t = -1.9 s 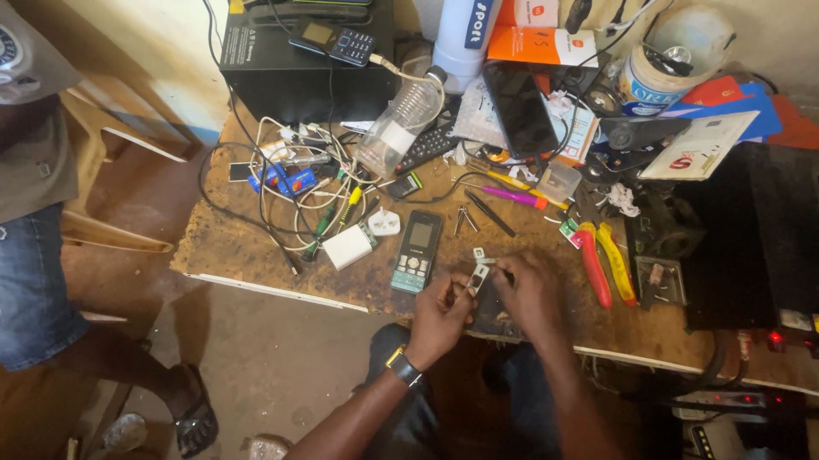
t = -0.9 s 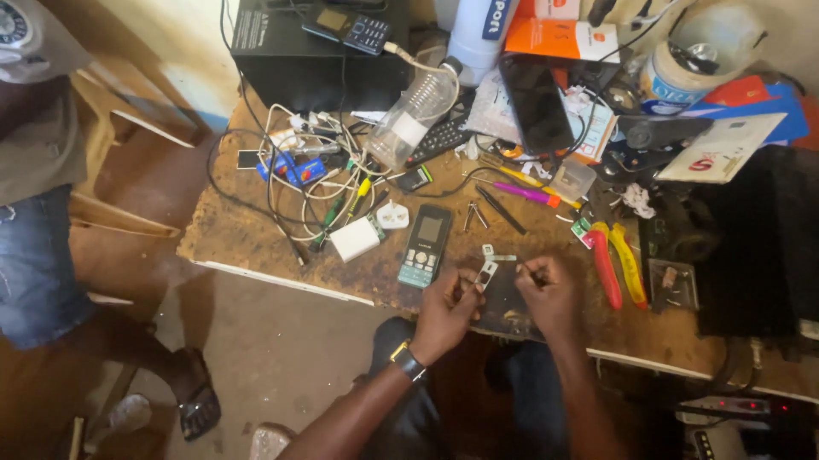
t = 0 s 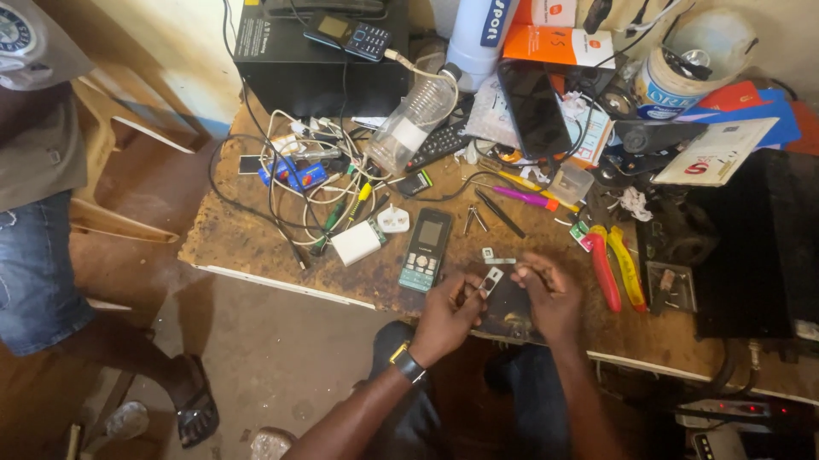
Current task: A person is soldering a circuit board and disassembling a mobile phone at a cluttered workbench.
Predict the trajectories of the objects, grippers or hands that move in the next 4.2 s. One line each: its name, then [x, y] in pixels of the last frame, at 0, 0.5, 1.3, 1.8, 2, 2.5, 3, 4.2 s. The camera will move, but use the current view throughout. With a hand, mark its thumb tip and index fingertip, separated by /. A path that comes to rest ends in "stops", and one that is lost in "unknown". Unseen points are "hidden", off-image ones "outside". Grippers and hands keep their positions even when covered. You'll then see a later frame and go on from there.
small flat metal piece with dark window: [490, 281] [491, 281] [496, 286] [496, 289] [496, 288] [497, 295] [504, 248] [495, 250]
teal and black keypad phone: [426, 250] [426, 250] [426, 250] [426, 250] [426, 250] [426, 250] [426, 250] [456, 254]
left hand: [480, 296]/[483, 290] [481, 295]/[485, 289] [485, 299]/[490, 294] [482, 302]/[486, 294] [483, 301]/[489, 294] [479, 294]/[487, 289] [478, 298]/[484, 283] [446, 283]/[439, 249]
right hand: [523, 270]/[524, 257] [517, 278]/[509, 269] [503, 285]/[505, 274] [508, 286]/[504, 272] [511, 280]/[504, 270] [509, 300]/[499, 278] [510, 258]/[516, 243] [465, 312]/[468, 287]

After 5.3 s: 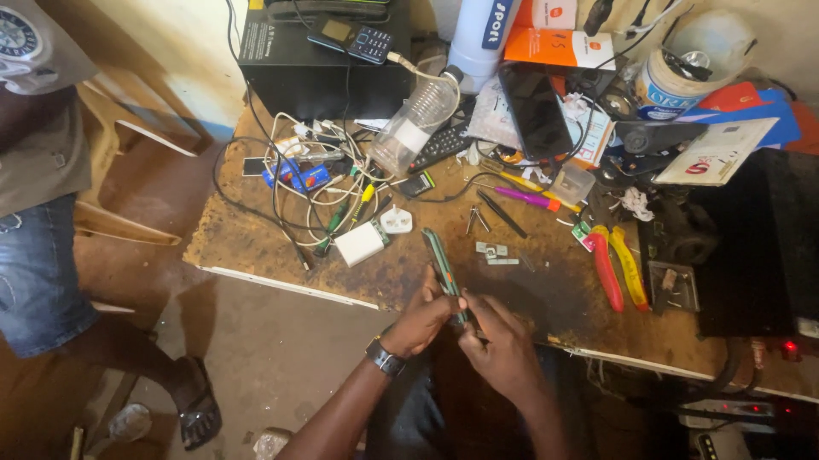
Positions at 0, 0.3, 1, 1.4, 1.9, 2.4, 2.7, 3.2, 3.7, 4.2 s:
teal and black keypad phone: [445, 275] [447, 272] [450, 271] [452, 273] [463, 273] [471, 277] [472, 279] [473, 278] [444, 272] [442, 271]
teal phone back cover: hidden hidden hidden hidden [476, 273] [485, 279] [487, 282] [490, 281] [473, 270] [478, 269]
left hand: [464, 301]/[450, 278] [469, 300]/[457, 275] [476, 305]/[463, 273] [467, 311]/[460, 280] [477, 313]/[467, 282] [483, 321]/[473, 292] [488, 325]/[471, 293] [486, 324]/[472, 273] [456, 305]/[469, 292] [448, 278]/[462, 279]
right hand: [473, 330]/[460, 292] [474, 323]/[463, 293] [478, 325]/[471, 289] [477, 328]/[475, 289] [483, 270]/[477, 230] [488, 271]/[479, 242] [499, 271]/[481, 246] [504, 261]/[490, 243] [480, 287]/[490, 256] [483, 284]/[492, 257]

